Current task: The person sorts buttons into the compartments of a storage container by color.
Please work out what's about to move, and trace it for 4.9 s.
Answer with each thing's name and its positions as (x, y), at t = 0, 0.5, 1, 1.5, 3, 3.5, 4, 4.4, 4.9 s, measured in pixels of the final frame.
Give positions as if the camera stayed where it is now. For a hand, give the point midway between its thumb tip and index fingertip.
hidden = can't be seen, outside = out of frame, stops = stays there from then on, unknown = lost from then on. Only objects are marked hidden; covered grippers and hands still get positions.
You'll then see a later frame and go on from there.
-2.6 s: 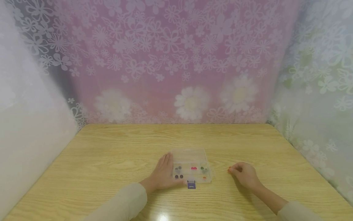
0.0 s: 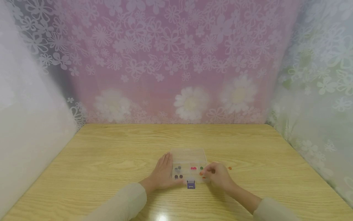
right hand: (207, 174) (205, 176) (206, 174) (212, 169) (231, 163) (233, 167) stops

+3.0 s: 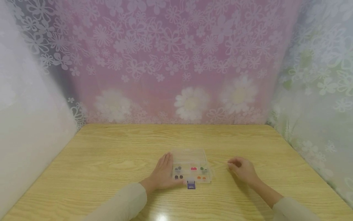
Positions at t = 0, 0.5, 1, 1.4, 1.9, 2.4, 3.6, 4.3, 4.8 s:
small orange button: (230, 168) (230, 168) (230, 168) (230, 168) (229, 167) (229, 166) (222, 165) (214, 168) (207, 171)
right hand: (232, 164) (233, 167) (233, 169) (234, 169) (234, 168) (234, 167) (227, 165) (218, 167) (212, 170)

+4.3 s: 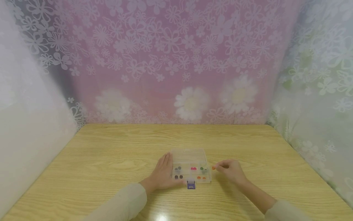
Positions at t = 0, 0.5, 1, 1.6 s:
small orange button: (213, 168) (207, 171) (204, 173) (202, 175)
right hand: (218, 167) (212, 170) (209, 172) (206, 175)

